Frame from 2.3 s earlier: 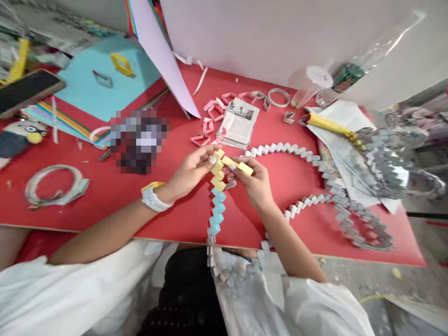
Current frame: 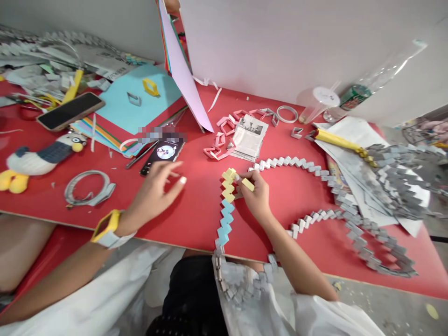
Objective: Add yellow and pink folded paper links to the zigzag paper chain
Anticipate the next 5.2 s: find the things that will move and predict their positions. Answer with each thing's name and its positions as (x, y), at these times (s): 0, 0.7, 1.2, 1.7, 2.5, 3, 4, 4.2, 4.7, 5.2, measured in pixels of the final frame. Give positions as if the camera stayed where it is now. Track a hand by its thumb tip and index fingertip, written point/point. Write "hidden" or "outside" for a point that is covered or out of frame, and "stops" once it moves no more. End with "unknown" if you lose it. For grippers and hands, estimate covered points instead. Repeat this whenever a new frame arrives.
left hand: (183, 180)/(182, 162) (235, 180)/(236, 167) (232, 177)/(231, 174) (229, 178)/(227, 175) (225, 177)/(226, 177) (227, 175)/(228, 173) (238, 187)/(239, 184) (238, 187)/(238, 183) (236, 189)/(240, 177) (232, 180)/(236, 168)
right hand: (237, 179)/(241, 181) (244, 177)/(244, 177) (241, 180)/(242, 179) (237, 180)/(238, 180) (234, 182)/(236, 181) (235, 182)/(236, 181) (241, 183)/(241, 184) (241, 185)/(241, 187) (242, 189)/(241, 191) (242, 181)/(242, 185)

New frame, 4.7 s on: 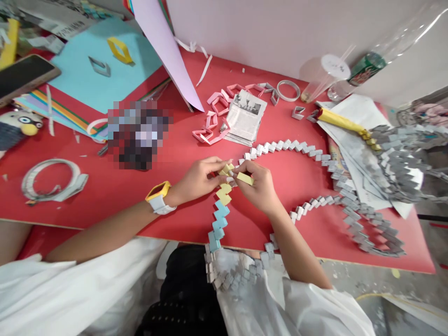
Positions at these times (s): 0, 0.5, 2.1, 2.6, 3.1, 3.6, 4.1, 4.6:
left hand: (231, 177)/(235, 164) (226, 167)/(230, 153) (127, 146)/(114, 124) (199, 160)/(200, 144) (231, 169)/(232, 152) (228, 167)/(231, 158) (172, 131)/(141, 96) (226, 165)/(226, 154)
right hand: (238, 177)/(237, 179) (237, 168)/(237, 172) (237, 169)/(237, 170) (236, 165)/(238, 169) (239, 164)/(239, 169) (240, 165)/(239, 169) (236, 165)/(238, 169) (232, 167)/(236, 167)

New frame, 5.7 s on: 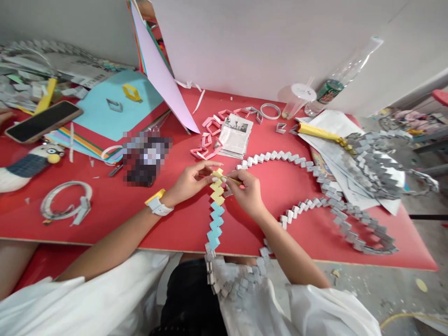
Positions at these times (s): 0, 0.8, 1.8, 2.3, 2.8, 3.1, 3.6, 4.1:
yellow folded paper link: (234, 181) (230, 176) (227, 173) (225, 176) (228, 178) (224, 177) (227, 181) (228, 177)
left hand: (218, 178)/(220, 166) (211, 171)/(210, 166) (217, 174)/(221, 169) (218, 177)/(224, 166) (220, 179)/(225, 169) (220, 180)/(226, 170) (217, 177)/(221, 171) (220, 180)/(222, 174)
right hand: (227, 179)/(226, 183) (232, 178)/(232, 183) (230, 178)/(230, 184) (230, 181)/(229, 188) (227, 177)/(229, 184) (227, 179)/(227, 175) (229, 189)/(224, 181) (227, 179)/(230, 179)

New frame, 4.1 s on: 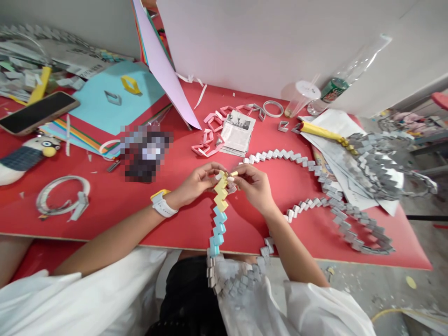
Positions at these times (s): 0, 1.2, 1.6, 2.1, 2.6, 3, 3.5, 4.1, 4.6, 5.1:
yellow folded paper link: (230, 175) (225, 173) (226, 172) (223, 171) (226, 172) (221, 173) (222, 175) (222, 176) (223, 178) (224, 180)
left hand: (222, 177)/(225, 172) (225, 177)/(222, 174) (225, 176)/(222, 172) (224, 175)/(220, 171) (225, 175)/(223, 168) (220, 180)/(223, 165) (220, 179)/(225, 162) (222, 180)/(225, 163) (220, 179)/(225, 165) (224, 180)/(221, 176)
right hand: (229, 177)/(232, 177) (234, 177)/(228, 181) (233, 174)/(231, 175) (234, 176)/(230, 177) (235, 175)/(233, 179) (229, 178)/(227, 181) (230, 178)/(224, 181) (229, 180)/(224, 183) (229, 181)/(232, 173) (227, 183)/(237, 172)

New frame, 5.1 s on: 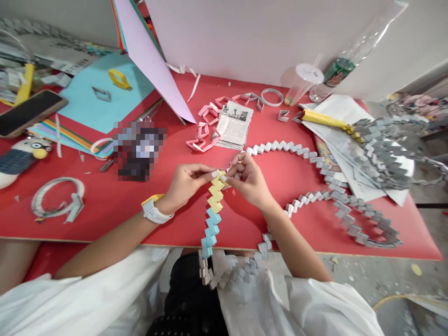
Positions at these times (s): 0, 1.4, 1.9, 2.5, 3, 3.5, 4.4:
zigzag paper chain: (211, 230) (211, 223) (209, 226) (193, 228) (199, 228) (209, 225) (214, 224)
yellow folded paper link: (219, 175) (218, 166) (218, 166) (219, 175) (222, 169) (231, 167) (228, 168)
left hand: (219, 175)/(217, 171) (219, 176)/(216, 154) (221, 177)/(225, 177) (220, 182)/(221, 192) (224, 181)/(226, 182) (230, 173)/(229, 177) (217, 164)/(224, 162)
right hand: (222, 178)/(233, 167) (226, 172)/(227, 166) (225, 174)/(226, 163) (222, 179)/(217, 172) (223, 171)/(226, 167) (230, 155)/(235, 161) (223, 166)/(224, 169)

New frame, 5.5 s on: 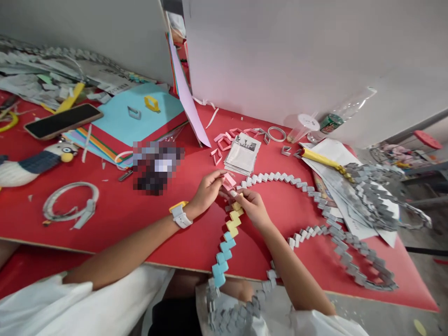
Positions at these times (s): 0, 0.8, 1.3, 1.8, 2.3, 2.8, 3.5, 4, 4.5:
zigzag paper chain: (225, 255) (230, 246) (225, 243) (228, 237) (230, 236) (224, 240) (227, 242) (227, 241) (236, 240)
yellow folded paper link: (237, 199) (245, 195) (240, 191) (242, 184) (242, 181) (238, 184) (238, 186) (240, 188) (249, 183)
pink folded paper link: (229, 181) (232, 202) (226, 191) (225, 188) (228, 185) (229, 186) (230, 190) (231, 191) (240, 193)
left hand: (227, 180)/(234, 175) (234, 194)/(240, 198) (232, 182)/(228, 192) (230, 182)/(235, 173) (231, 183)/(231, 185) (230, 183)/(230, 182) (233, 187)/(229, 186) (235, 188)/(233, 189) (242, 201)/(248, 188)
right hand: (232, 193)/(232, 200) (234, 199)/(235, 192) (237, 193)/(239, 175) (245, 185)/(243, 181) (246, 186)/(242, 181) (241, 189)/(237, 180) (236, 195)/(235, 177) (235, 195)/(236, 179) (246, 188)/(244, 173)

